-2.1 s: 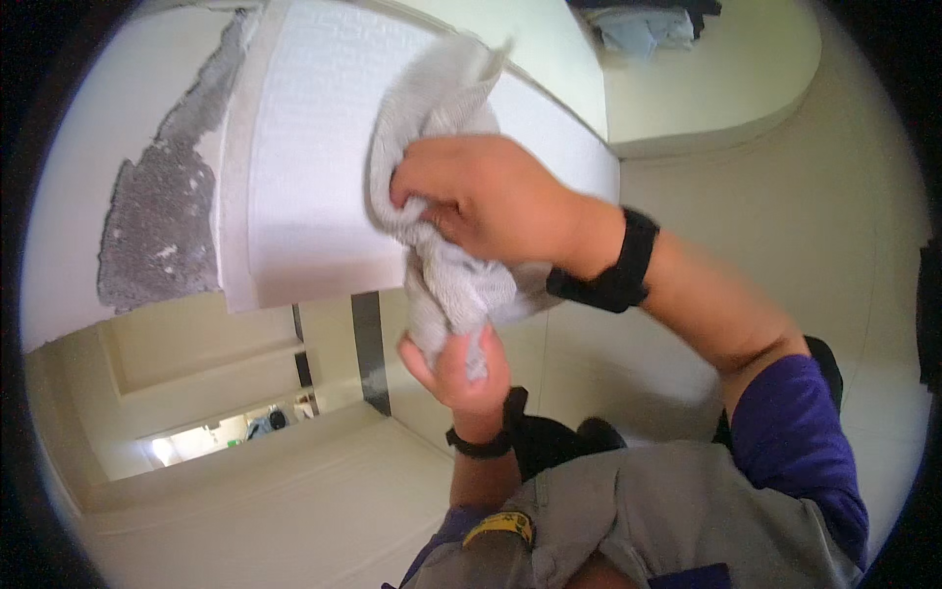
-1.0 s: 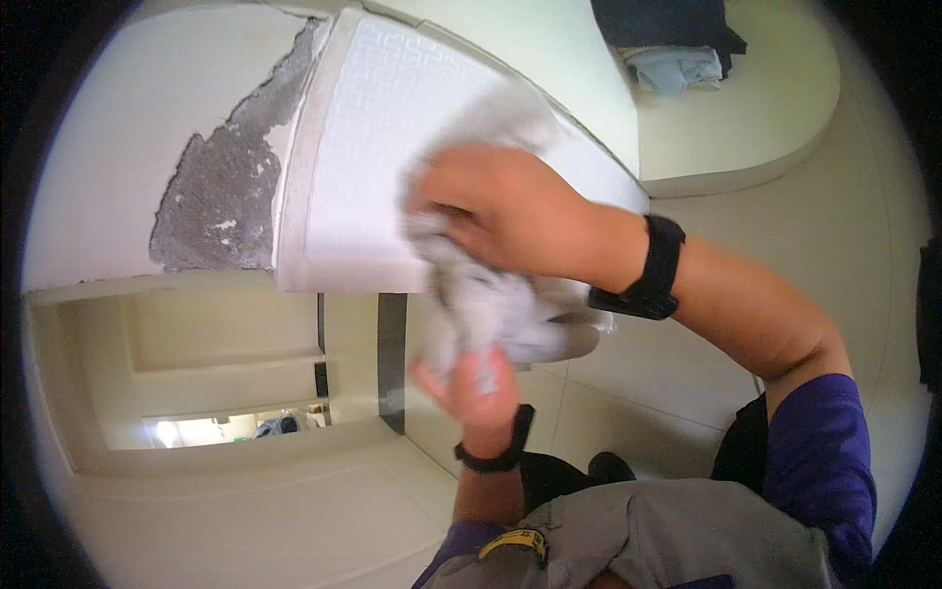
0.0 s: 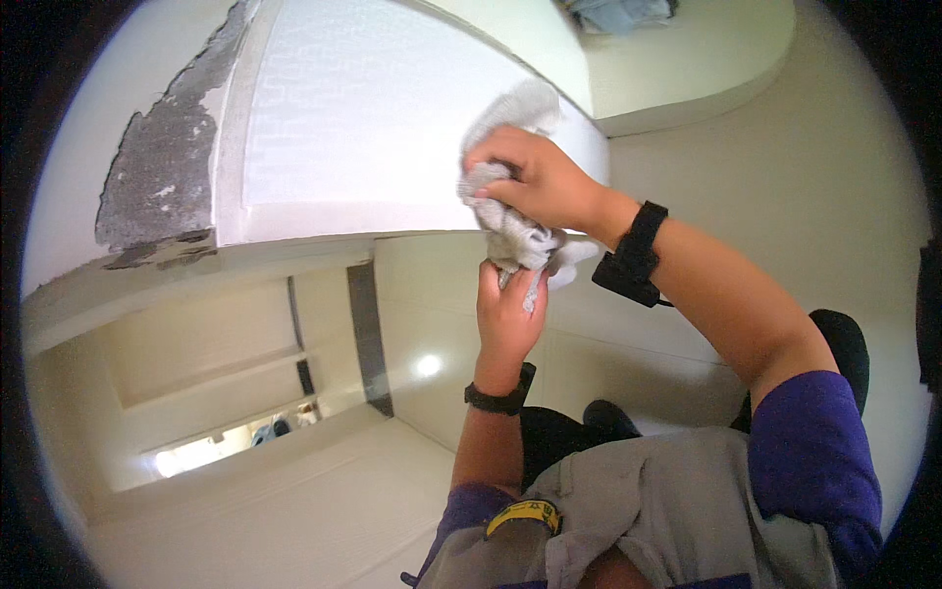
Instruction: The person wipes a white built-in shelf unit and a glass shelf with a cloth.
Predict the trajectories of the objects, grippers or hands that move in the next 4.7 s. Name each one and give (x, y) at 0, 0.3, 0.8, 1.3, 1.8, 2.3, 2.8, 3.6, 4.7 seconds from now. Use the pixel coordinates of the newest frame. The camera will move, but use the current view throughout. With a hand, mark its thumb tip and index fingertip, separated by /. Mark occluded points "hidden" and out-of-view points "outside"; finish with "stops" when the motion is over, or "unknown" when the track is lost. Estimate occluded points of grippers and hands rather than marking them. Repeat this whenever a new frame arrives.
light gray cleaning cloth: (503, 218) (494, 237) (492, 235) (546, 238) (448, 226) (394, 244) (475, 235) (333, 210) (333, 206)
left hand: (541, 276)/(533, 258) (529, 278)/(520, 266) (513, 275)/(497, 256) (537, 262)/(523, 244) (458, 269)/(430, 251) (426, 283)/(400, 260) (492, 267)/(465, 248) (400, 265)/(302, 243) (422, 267)/(370, 243)
right hand: (484, 189)/(471, 167) (464, 187)/(460, 165) (479, 189)/(482, 172) (559, 199)/(572, 198) (468, 229)/(454, 192) (403, 245)/(380, 201) (500, 242)/(474, 218) (398, 183)/(320, 164) (348, 214)/(255, 139)

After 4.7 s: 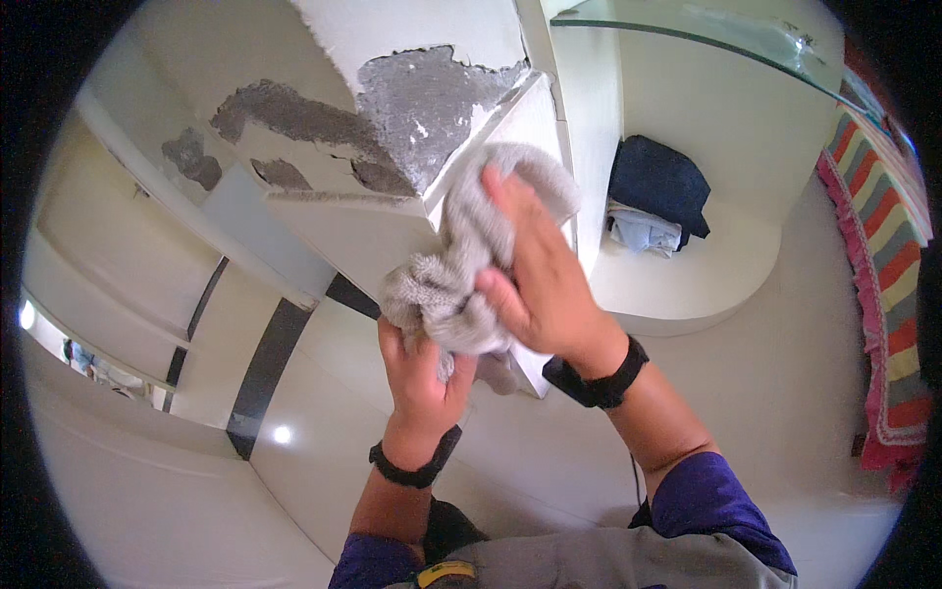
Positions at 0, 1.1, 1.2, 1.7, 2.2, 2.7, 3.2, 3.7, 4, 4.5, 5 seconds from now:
light gray cleaning cloth: (468, 258) (506, 231) (496, 243) (534, 210) (520, 244) (514, 314) (486, 287) (501, 288) (504, 296) (472, 285) (403, 267)
left hand: (475, 342)/(456, 301) (507, 346)/(510, 325) (508, 350)/(516, 331) (548, 328)/(579, 267) (535, 352)/(564, 307) (510, 396)/(524, 381) (484, 315)/(431, 242) (486, 311)/(441, 234) (489, 318)/(461, 257) (464, 278)/(423, 213) (405, 246)/(356, 196)
right hand: (482, 272)/(494, 174) (530, 200)/(532, 124) (523, 219)/(524, 139) (551, 167)/(560, 91) (536, 200)/(530, 127) (552, 307)/(506, 258) (515, 299)/(523, 230) (558, 294)/(521, 255) (553, 299)/(519, 276) (530, 308)/(466, 291) (453, 325)/(375, 287)

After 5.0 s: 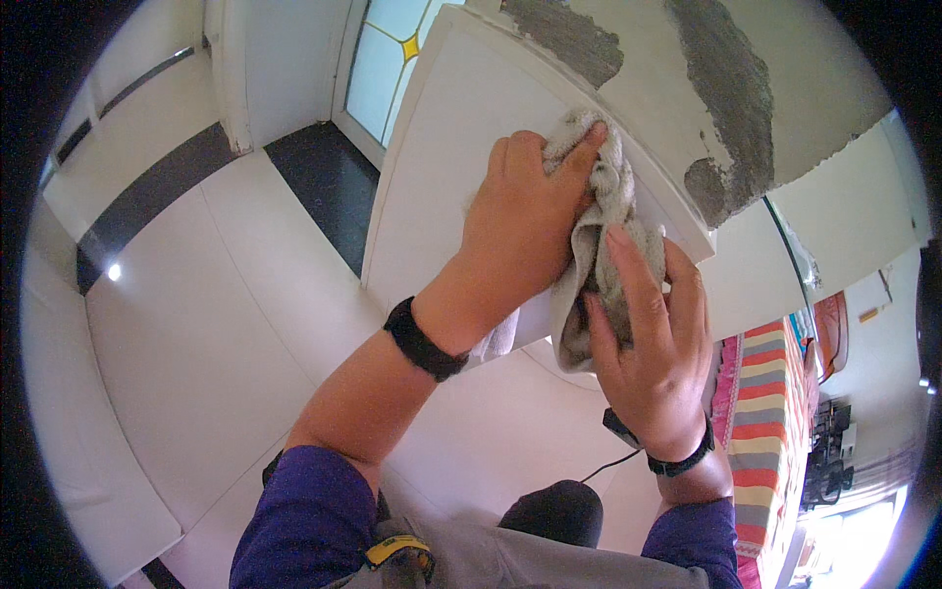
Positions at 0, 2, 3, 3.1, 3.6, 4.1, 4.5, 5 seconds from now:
light gray cleaning cloth: (601, 228) (481, 131) (516, 153) (526, 146) (501, 242) (556, 315) (629, 273) (446, 315)
left hand: (573, 198)/(603, 129) (454, 100)/(436, 61) (491, 131)/(466, 78) (512, 116)/(488, 66) (490, 208)/(464, 165) (555, 316)/(551, 267) (622, 249)/(622, 180) (429, 288)/(423, 289)
right hand: (603, 310)/(615, 237) (521, 208)/(488, 150) (547, 248)/(511, 193) (566, 245)/(533, 182) (535, 324)/(512, 281) (587, 377)/(574, 347) (634, 363)/(631, 320) (482, 350)/(463, 319)

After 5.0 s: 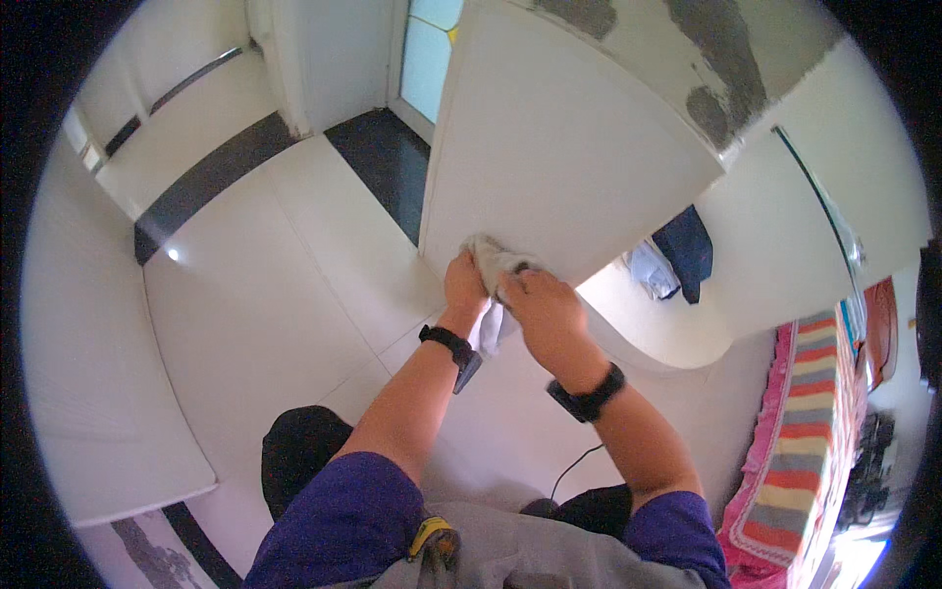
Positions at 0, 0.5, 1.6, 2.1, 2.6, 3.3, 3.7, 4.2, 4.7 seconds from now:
light gray cleaning cloth: (495, 272) (623, 354) (580, 291) (540, 268) (562, 241) (580, 169) (485, 229) (488, 162) (465, 180)
left hand: (480, 250)/(474, 253) (635, 327)/(646, 309) (508, 229)/(518, 210) (511, 244)/(521, 182) (544, 224)/(543, 149) (567, 191)/(574, 110) (509, 253)/(487, 210) (510, 181)/(494, 144) (493, 176)/(484, 154)
right hand: (526, 301)/(509, 271) (630, 366)/(653, 297) (664, 345)/(662, 308) (620, 301)/(622, 277) (620, 271)/(636, 248) (591, 253)/(611, 198) (506, 257)/(486, 232) (511, 200)/(481, 166) (505, 230)/(482, 214)

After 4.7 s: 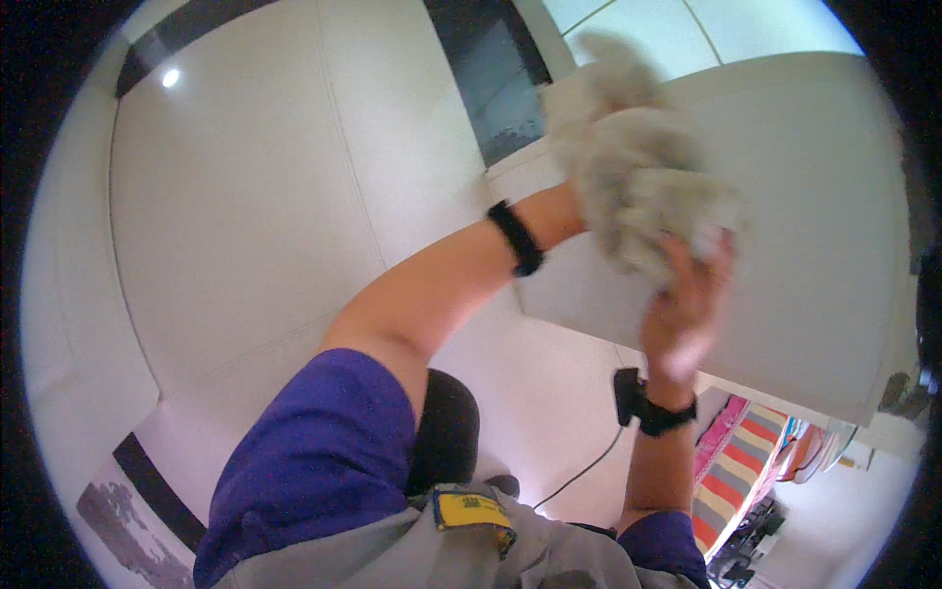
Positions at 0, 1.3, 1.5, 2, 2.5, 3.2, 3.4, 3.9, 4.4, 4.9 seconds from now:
light gray cleaning cloth: (636, 169) (575, 300) (567, 298) (612, 241) (541, 270) (517, 334) (563, 383) (561, 384) (575, 403) (626, 389)
left hand: (664, 184)/(664, 148) (571, 288)/(587, 281) (565, 326)/(580, 322) (592, 210)/(615, 211) (537, 258)/(540, 260) (527, 324)/(527, 333) (536, 379)/(523, 368) (559, 410)/(594, 368) (563, 422)/(591, 380) (630, 382)/(634, 352)
right hand: (658, 269)/(649, 238) (607, 312)/(595, 288) (613, 319)/(605, 292) (603, 294)/(608, 260) (552, 315)/(539, 291) (546, 343)/(534, 323) (603, 397)/(595, 367) (598, 416)/(607, 385) (593, 414)/(585, 393) (663, 398)/(653, 388)

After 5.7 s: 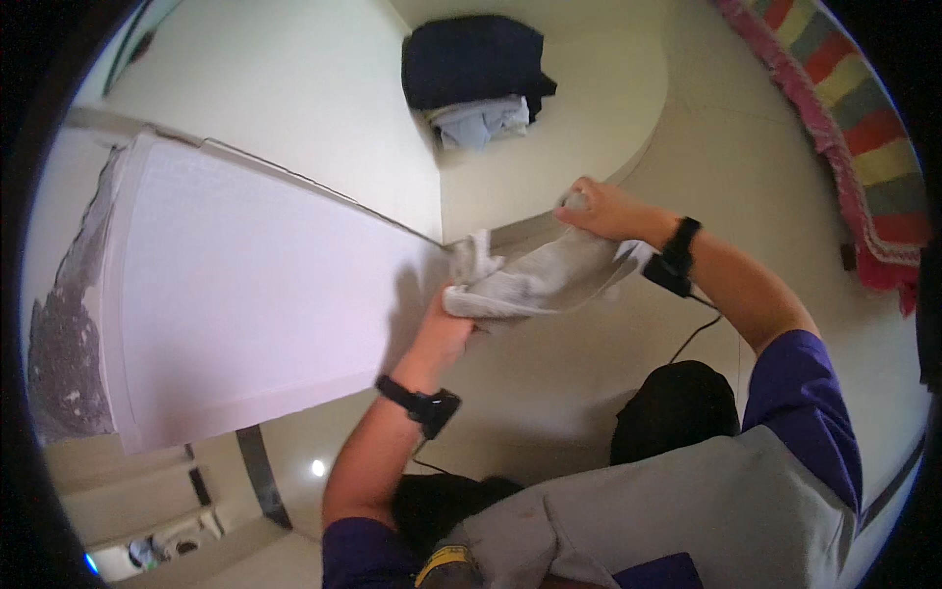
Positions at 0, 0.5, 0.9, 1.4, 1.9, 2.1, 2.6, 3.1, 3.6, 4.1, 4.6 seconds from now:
light gray cleaning cloth: (533, 272) (573, 217) (527, 232) (579, 148) (582, 110) (570, 112) (565, 100) (615, 74) (633, 88) (611, 134) (572, 142)
left hand: (484, 293)/(483, 272) (509, 229)/(515, 203) (479, 266)/(475, 230) (567, 158)/(547, 150) (605, 154)/(591, 136) (606, 167)/(591, 138) (605, 146)/(602, 131) (636, 123)/(637, 102) (622, 131)/(620, 96) (601, 194)/(592, 167) (567, 194)/(532, 172)
right hand: (562, 226)/(573, 202) (647, 194)/(632, 160) (593, 205)/(579, 185) (590, 150)/(574, 119) (589, 111)/(574, 82) (566, 116)/(548, 83) (562, 92)/(532, 70) (629, 69)/(620, 51) (655, 66)/(652, 53) (621, 128)/(614, 99) (608, 125)/(591, 90)

